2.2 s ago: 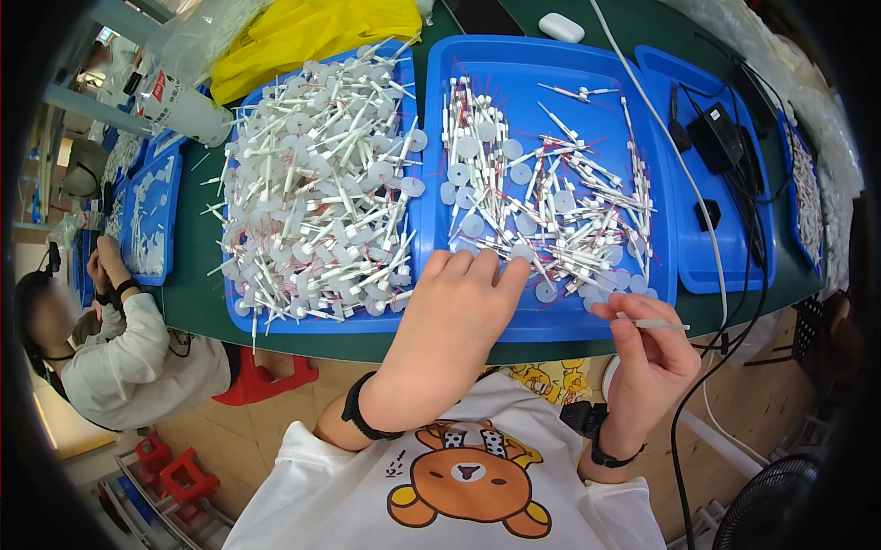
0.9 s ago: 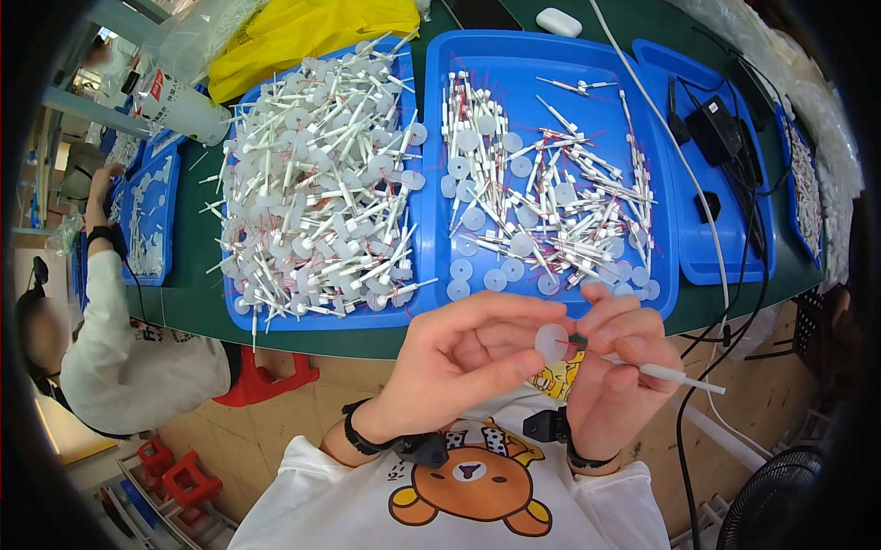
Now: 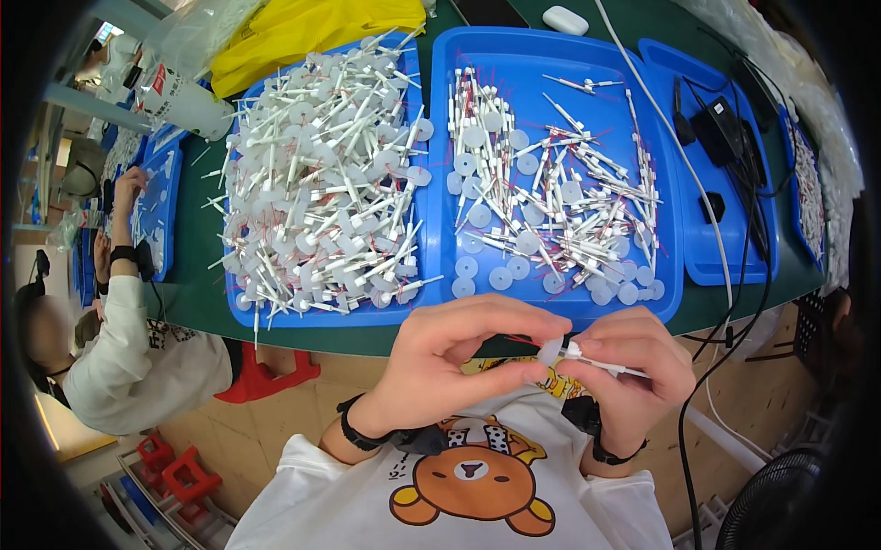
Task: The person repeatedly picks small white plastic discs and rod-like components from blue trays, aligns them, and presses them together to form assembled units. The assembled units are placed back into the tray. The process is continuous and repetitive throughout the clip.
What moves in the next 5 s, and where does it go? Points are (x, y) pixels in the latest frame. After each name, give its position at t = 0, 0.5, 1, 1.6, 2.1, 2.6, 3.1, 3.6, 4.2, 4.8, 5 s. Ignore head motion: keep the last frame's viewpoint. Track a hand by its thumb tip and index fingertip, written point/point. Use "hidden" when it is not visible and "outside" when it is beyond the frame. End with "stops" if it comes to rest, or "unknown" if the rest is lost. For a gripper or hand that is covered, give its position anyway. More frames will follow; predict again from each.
white rod with red wire: (603, 366) (560, 387) (541, 400) (252, 298) hidden hidden hidden hidden hidden hidden hidden
white plastic disc: (551, 351) (533, 385) (525, 397) (224, 302) hidden hidden hidden hidden hidden hidden hidden
white rod with red wire: hidden hidden hidden hidden hidden (550, 259) (569, 256) (591, 336) (566, 336) (560, 359) (557, 365)
white plastic disc: (463, 287) (463, 287) (463, 287) (463, 287) (463, 287) (469, 286) (477, 285) (487, 283) (486, 294) (492, 296) (494, 300)
left hand: (535, 381)/(549, 329) (528, 411)/(532, 368) (517, 414)/(521, 378) (231, 310)/(211, 284) (259, 293)/(244, 267) (481, 301)/(479, 276) (462, 300)/(469, 273) (477, 301)/(496, 251) (473, 322)/(486, 266) (481, 322)/(500, 275) (484, 323)/(503, 278)
right hand: (548, 368)/(578, 348) (529, 399)/(561, 373) (536, 375)/(522, 402) (579, 331)/(589, 290) (576, 327)/(577, 308) (569, 294)/(573, 280) (572, 269)/(581, 258) (588, 345)/(596, 324) (567, 365)/(569, 340) (563, 386)/(559, 367) (557, 389)/(556, 376)

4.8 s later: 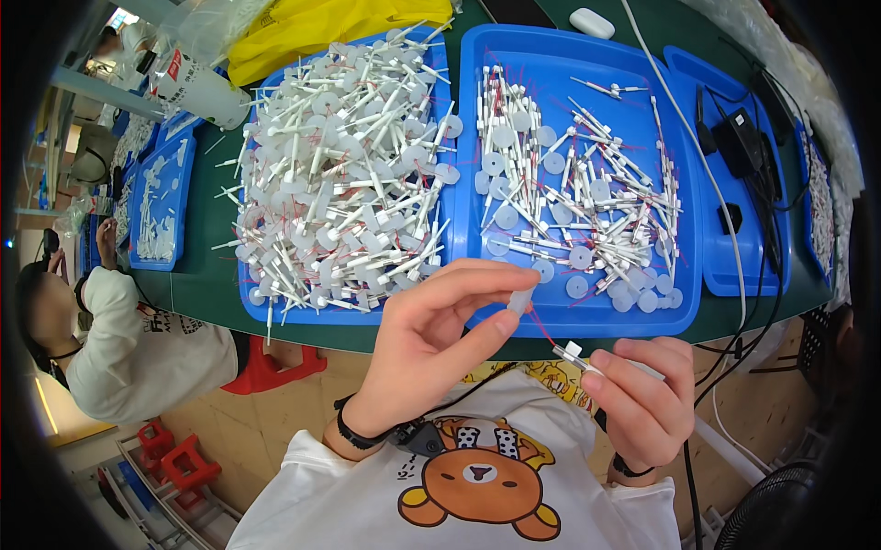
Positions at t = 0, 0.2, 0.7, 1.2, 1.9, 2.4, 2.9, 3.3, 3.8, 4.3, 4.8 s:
white rod with red wire: (584, 364) (581, 371) (582, 353) (568, 370) (520, 397) (206, 223) hidden hidden hidden hidden hidden
white plastic disc: (520, 300) (523, 304) (535, 327) (549, 364) (508, 395) (212, 252) hidden hidden hidden hidden hidden
white rod with red wire: hidden hidden hidden hidden hidden hidden hidden hidden (544, 256) (639, 295) (660, 330)
white plastic disc: (495, 268) (495, 268) (495, 268) (495, 268) (495, 268) (495, 268) (495, 268) (496, 273) (497, 280) (498, 289) (542, 332)
left hand: (508, 325)/(529, 279) (510, 326)/(533, 281) (520, 350)/(545, 301) (532, 388)/(550, 347) (495, 414)/(507, 381) (226, 250)/(207, 246) (309, 276)/(299, 256) (494, 285)/(506, 260) (491, 284)/(507, 258) (498, 304)/(509, 265) (520, 348)/(547, 305)
right hand: (584, 392)/(582, 373) (578, 394)/(579, 382) (584, 383)/(585, 361) (565, 377)/(576, 352) (527, 393)/(498, 398) (527, 406)/(511, 394) (527, 413)/(514, 407) (559, 290)/(555, 270) (552, 266)/(559, 260) (623, 305)/(627, 284) (636, 339)/(644, 314)

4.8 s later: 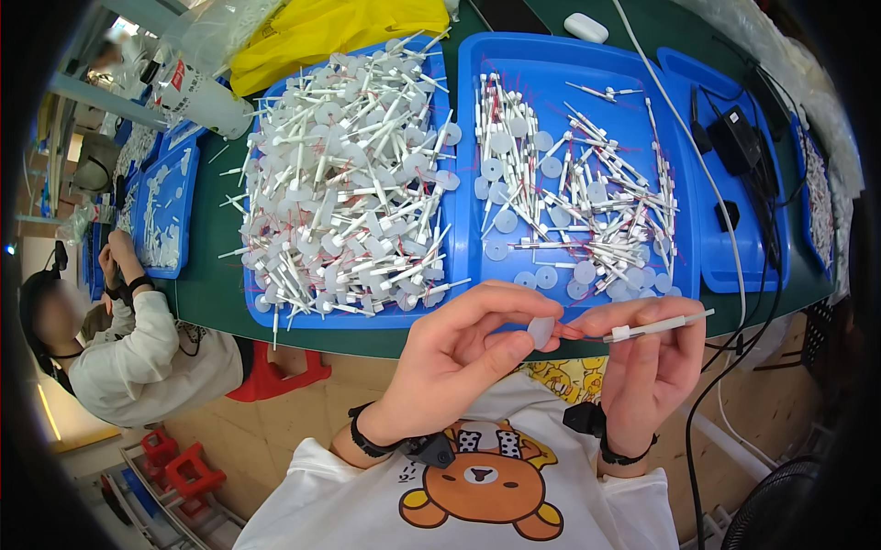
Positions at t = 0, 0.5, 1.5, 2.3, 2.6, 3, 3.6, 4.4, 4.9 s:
white rod with red wire: (657, 326) (654, 328) (607, 356) (570, 371) (574, 374) (382, 298) hidden hidden hidden
white plastic disc: (541, 331) (548, 336) (546, 347) (542, 375) (539, 380) (357, 302) hidden hidden hidden
white rod with red wire: hidden hidden hidden hidden hidden hidden hidden (542, 252) (601, 296)
white plastic disc: (524, 282) (524, 282) (524, 282) (524, 282) (524, 282) (524, 282) (524, 282) (511, 283) (501, 284)
left hand: (520, 347)/(545, 305) (528, 357)/(550, 311) (530, 366)/(550, 324) (537, 389)/(548, 356) (530, 394)/(543, 362) (353, 321)/(350, 297) (322, 298)/(327, 273) (519, 293)/(528, 275) (492, 303)/(509, 239)
right hand: (633, 336)/(640, 311) (634, 335)/(642, 312) (567, 355)/(592, 335) (566, 380)/(576, 363) (562, 376)/(551, 380) (576, 358)/(573, 326) (568, 356)/(565, 345) (559, 260)/(562, 247) (599, 318)/(603, 296)

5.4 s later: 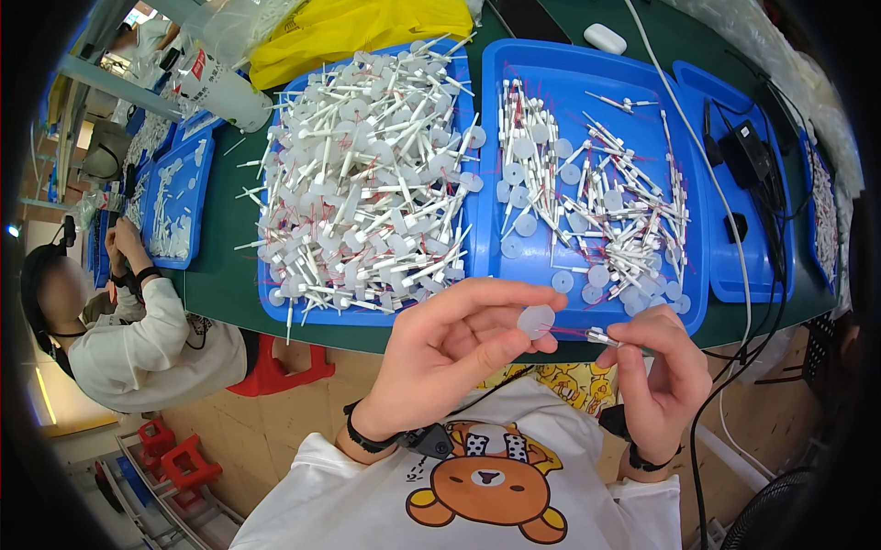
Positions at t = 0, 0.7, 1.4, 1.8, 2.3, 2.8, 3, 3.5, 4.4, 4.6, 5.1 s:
white rod with red wire: (606, 340) (595, 340) (574, 353) (553, 383) (442, 310) hidden hidden hidden hidden hidden hidden
white plastic disc: (535, 322) (535, 321) (551, 352) (541, 386) (395, 313) hidden hidden hidden hidden hidden hidden
white rod with red wire: hidden hidden hidden hidden hidden hidden hidden hidden (636, 297) (683, 359) (661, 386)
white plastic disc: (562, 282) (562, 282) (562, 282) (562, 282) (562, 282) (562, 282) (562, 282) (561, 281) (542, 309) (537, 321) (547, 338)
left hand: (516, 345)/(538, 288) (530, 345)/(540, 296) (542, 370)/(555, 336) (527, 398)/(541, 369) (396, 328)/(387, 300) (302, 272)/(301, 245) (301, 291)/(305, 260) (536, 310)/(557, 283) (529, 333)/(540, 283) (510, 348)/(529, 293) (518, 359)/(542, 310)
right hand: (611, 351)/(610, 327) (598, 370)/(601, 345) (574, 363)/(588, 342) (553, 382)/(539, 385) (558, 370)/(561, 348) (558, 368)/(555, 353) (567, 364)/(566, 350) (608, 302)/(609, 284) (611, 300)/(636, 287) (668, 366)/(702, 348) (649, 411)/(684, 371)

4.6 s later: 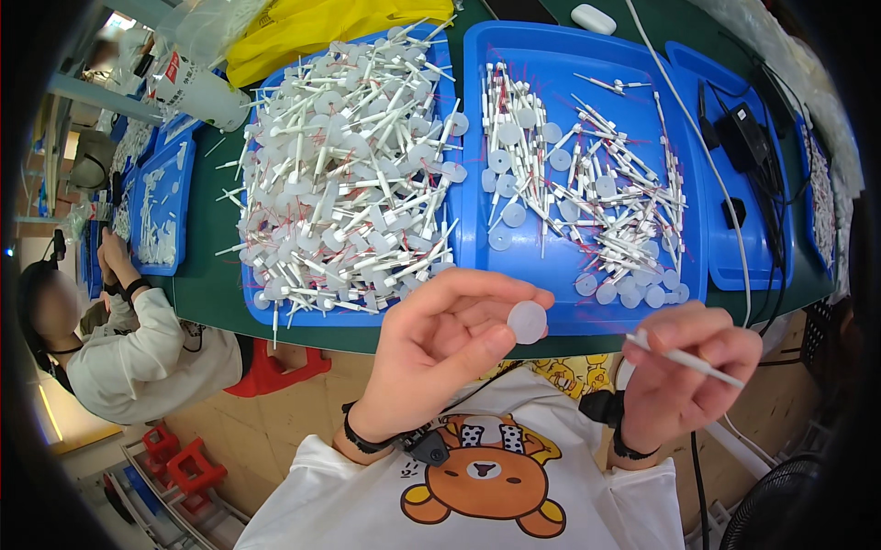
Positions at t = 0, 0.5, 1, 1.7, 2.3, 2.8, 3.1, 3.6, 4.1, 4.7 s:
white rod with red wire: (684, 359) (660, 388) (585, 357) (566, 382) (432, 355) hidden hidden hidden hidden hidden
white plastic disc: (527, 322) (539, 339) (545, 348) (552, 384) (367, 393) hidden hidden hidden hidden hidden
white rod with red wire: hidden hidden hidden hidden hidden hidden hidden hidden (623, 266) (638, 307)
left hand: (500, 349)/(519, 290) (510, 360)/(533, 307) (527, 374)/(549, 322) (532, 398)/(552, 375) (373, 391)/(349, 361) (262, 247)/(252, 234) (270, 269)/(260, 254) (572, 312)/(578, 284) (578, 292)/(588, 252) (542, 294)/(566, 256)
right hand: (668, 366)/(703, 346) (648, 415)/(685, 371) (567, 373)/(608, 354) (563, 400)/(565, 376) (543, 374)/(530, 348) (526, 374)/(515, 370) (542, 362)/(533, 356) (628, 276)/(634, 265) (636, 272)/(644, 262) (627, 314)/(637, 298)

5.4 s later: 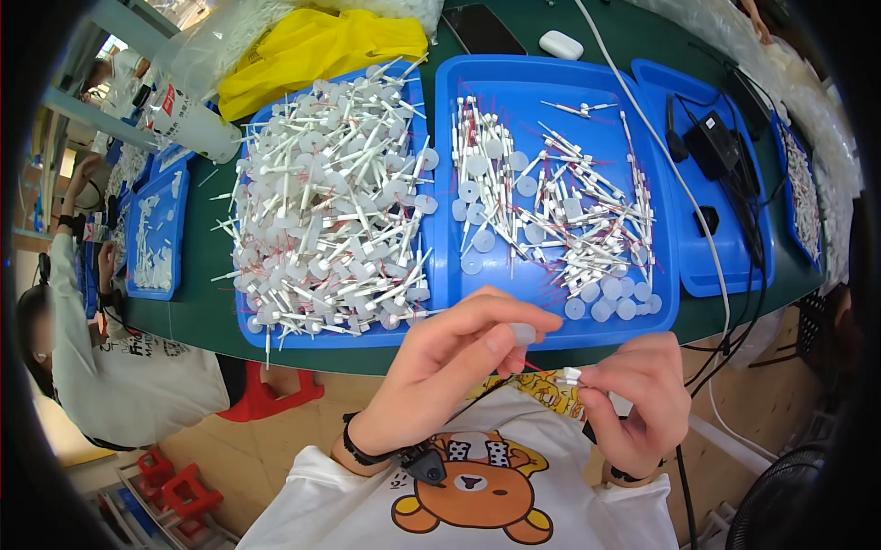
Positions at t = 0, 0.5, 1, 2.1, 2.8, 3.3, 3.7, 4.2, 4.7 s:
white rod with red wire: (573, 377) (588, 356) (580, 362) (481, 340) hidden hidden hidden hidden hidden
white plastic disc: (520, 334) (526, 340) (557, 358) (432, 358) hidden hidden hidden hidden hidden
white rod with red wire: hidden hidden hidden hidden hidden hidden hidden (599, 270) (656, 298)
left hand: (505, 337)/(546, 321) (516, 360)/(544, 319) (544, 388)/(570, 338) (427, 370)/(424, 337) (224, 257)/(229, 232) (538, 311)/(546, 286) (571, 315)/(567, 305) (572, 312)/(576, 300) (557, 332)/(574, 312)
right hand: (575, 385)/(589, 371) (592, 372)/(602, 352) (587, 383)/(593, 351) (553, 370)/(547, 355) (541, 383)/(534, 379) (603, 286)/(607, 273) (604, 279)/(602, 262) (607, 278)/(607, 262) (631, 305)/(646, 286)

